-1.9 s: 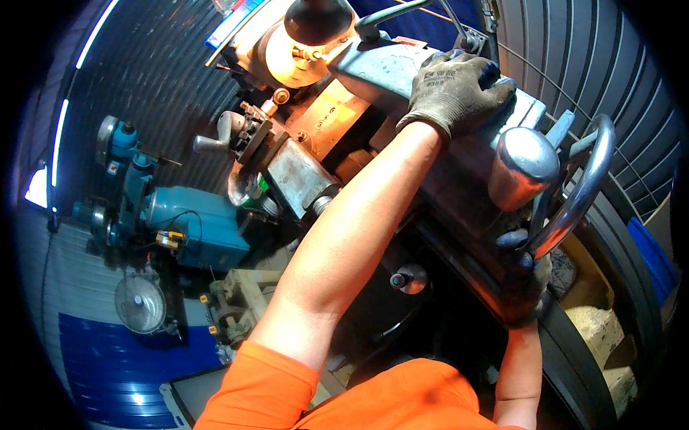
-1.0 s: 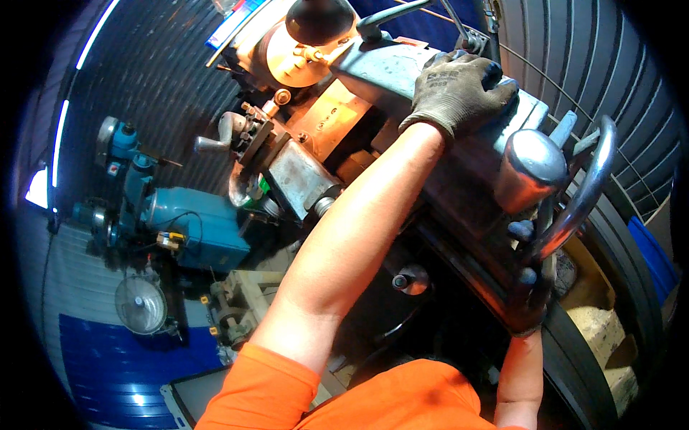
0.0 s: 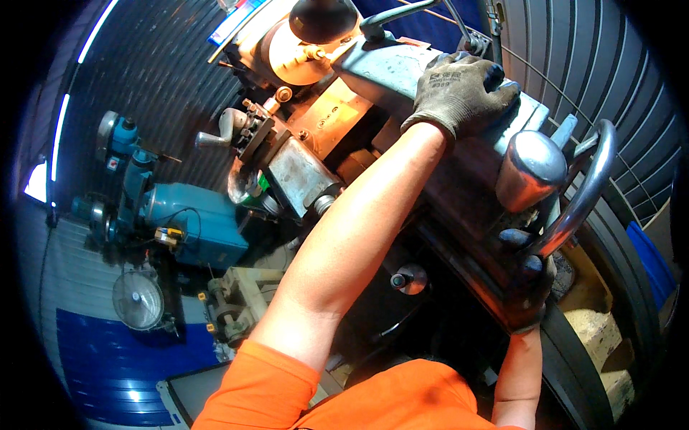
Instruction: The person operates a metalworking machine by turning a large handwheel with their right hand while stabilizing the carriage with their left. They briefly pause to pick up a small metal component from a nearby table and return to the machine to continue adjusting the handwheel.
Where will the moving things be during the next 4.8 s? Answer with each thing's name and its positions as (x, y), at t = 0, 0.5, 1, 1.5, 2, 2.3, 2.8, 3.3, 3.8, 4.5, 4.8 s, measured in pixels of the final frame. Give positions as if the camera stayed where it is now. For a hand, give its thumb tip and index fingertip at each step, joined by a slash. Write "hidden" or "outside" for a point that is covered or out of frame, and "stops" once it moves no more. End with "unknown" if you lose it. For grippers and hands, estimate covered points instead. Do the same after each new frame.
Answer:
large chrome handwheel: (571, 196) (572, 196) (567, 191) (566, 190) (568, 192) (563, 189) (565, 193) (560, 185) (530, 150) stops
left hand: (513, 92)/(493, 77) (513, 94)/(493, 74) (512, 94)/(492, 75) (510, 91)/(490, 74) (514, 93)/(494, 73) (507, 94)/(488, 74) (512, 93)/(491, 75) (497, 85)/(483, 64) (435, 73)/(439, 51) (408, 77)/(408, 52) (379, 290)/(385, 254)
right hand: (531, 257)/(510, 244) (524, 256)/(514, 238) (537, 224)/(548, 198) (582, 203)/(592, 169) (589, 251)/(570, 225) (538, 245)/(527, 233) (620, 201)/(603, 178) (613, 158)/(612, 136) (536, 282)/(545, 266) outside outside/(440, 429)

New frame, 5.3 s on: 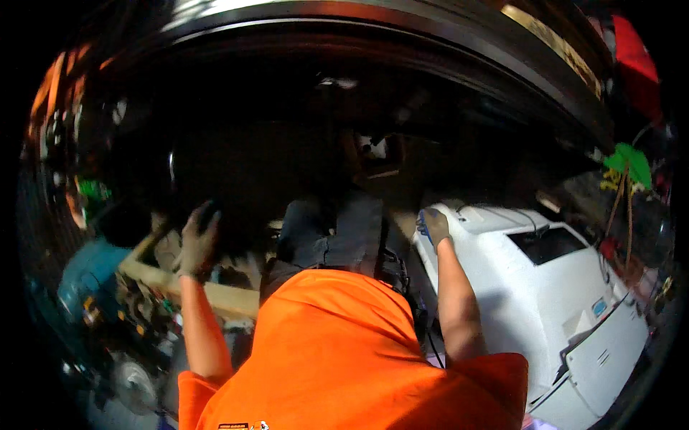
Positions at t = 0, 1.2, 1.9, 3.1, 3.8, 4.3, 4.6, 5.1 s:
left hand: (215, 217)/(211, 203) (336, 262)/(330, 256) (295, 286)/(292, 278) (270, 291)/(270, 287) (147, 255)/(150, 250) (134, 250)/(140, 249) (115, 249)/(121, 248) (105, 255)/(110, 256)
right hand: (422, 211)/(419, 215) (419, 206)/(420, 204) (391, 136)/(395, 133) (396, 141)/(399, 138) (192, 175)/(196, 163) (105, 225)/(106, 215) (72, 230)/(74, 223) (69, 228)/(72, 225)

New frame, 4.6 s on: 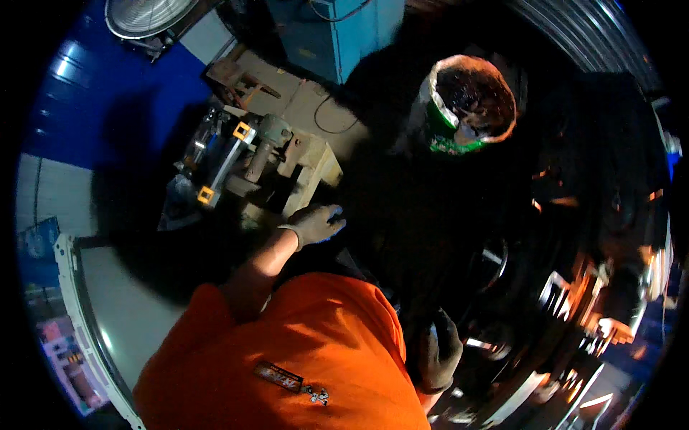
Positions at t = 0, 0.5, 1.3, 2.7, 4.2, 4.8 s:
amber pump oil can: hidden hidden hidden (295, 136) (220, 401) outside
left hand: (343, 224)/(338, 210) (349, 129)/(341, 122) (336, 149)/(331, 161) (278, 126)/(269, 136) (235, 353)/(221, 379) outside
right hand: (431, 326)/(436, 309) (458, 157)/(454, 153) (324, 74)/(316, 72) (300, 137)/(290, 135) outside unknown

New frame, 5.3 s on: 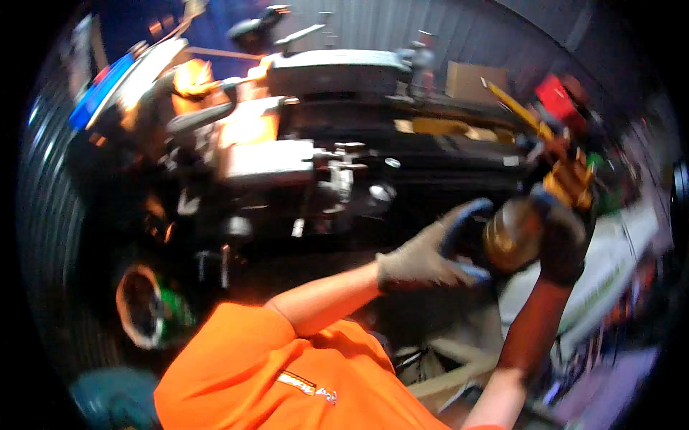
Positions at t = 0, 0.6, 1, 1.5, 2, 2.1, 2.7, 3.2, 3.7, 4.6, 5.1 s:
amber pump oil can: (533, 215) (369, 180) (292, 109) (242, 120) (237, 120) (237, 123) (239, 122) (240, 120) (241, 120) (250, 131) (254, 130)
left hand: (476, 282)/(481, 206) (375, 229)/(359, 193) (294, 159)/(274, 144) (285, 164)/(271, 151) (288, 165)/(274, 153) (288, 165)/(274, 152) (288, 167)/(275, 154) (289, 173)/(275, 157) (287, 174)/(274, 157) (275, 162)/(265, 152) (270, 160)/(263, 149)
right hand: (538, 206)/(542, 177) (362, 169)/(355, 144) (277, 99)/(270, 94) (232, 111)/(228, 106) (228, 113)/(227, 112) (229, 116)/(228, 113) (228, 115)/(226, 111) (226, 108)/(229, 106) (227, 109)/(228, 103) (241, 136)/(230, 115) (330, 87)/(327, 69)

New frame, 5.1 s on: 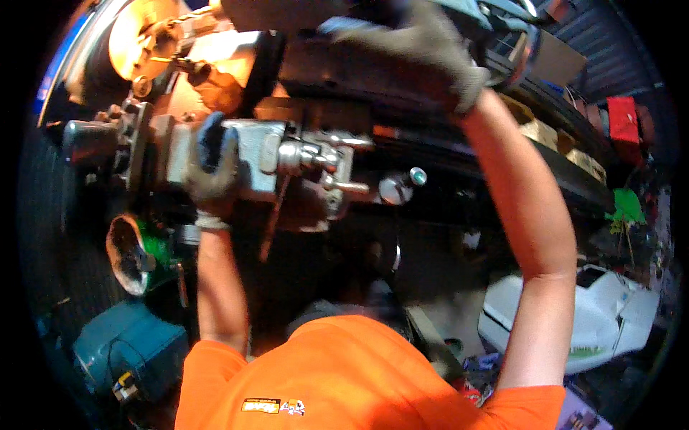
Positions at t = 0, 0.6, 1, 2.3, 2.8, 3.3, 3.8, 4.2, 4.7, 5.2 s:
large chrome handwheel: (515, 48) (515, 48) (481, 34) (522, 40) (493, 46) (527, 38) (504, 44) (477, 50) (485, 47) (488, 47)
left hand: (232, 139)/(223, 120) (401, 121)/(384, 86) outside outside outside outside stops
right hand: (334, 35)/outside (522, 82)/(535, 51) (481, 45)/(488, 19) (520, 75)/(516, 63) (474, 70)/(469, 70) (518, 90)/(520, 77) (502, 16)/(501, 3) (476, 39)/(472, 31) (469, 87)/(466, 76) (470, 87)/(465, 73)

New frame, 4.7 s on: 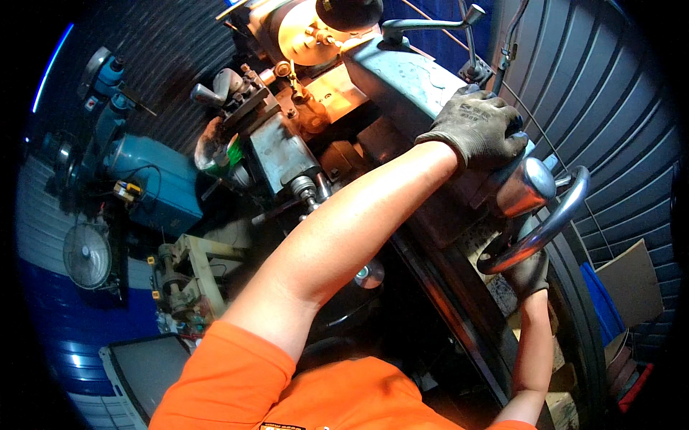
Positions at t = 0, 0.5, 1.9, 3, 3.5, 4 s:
right hand: (505, 252)/(510, 241) (504, 253)/(509, 237) (498, 258)/(500, 250) (492, 266)/(491, 265) (492, 272)/(491, 267) (493, 276)/(491, 270)

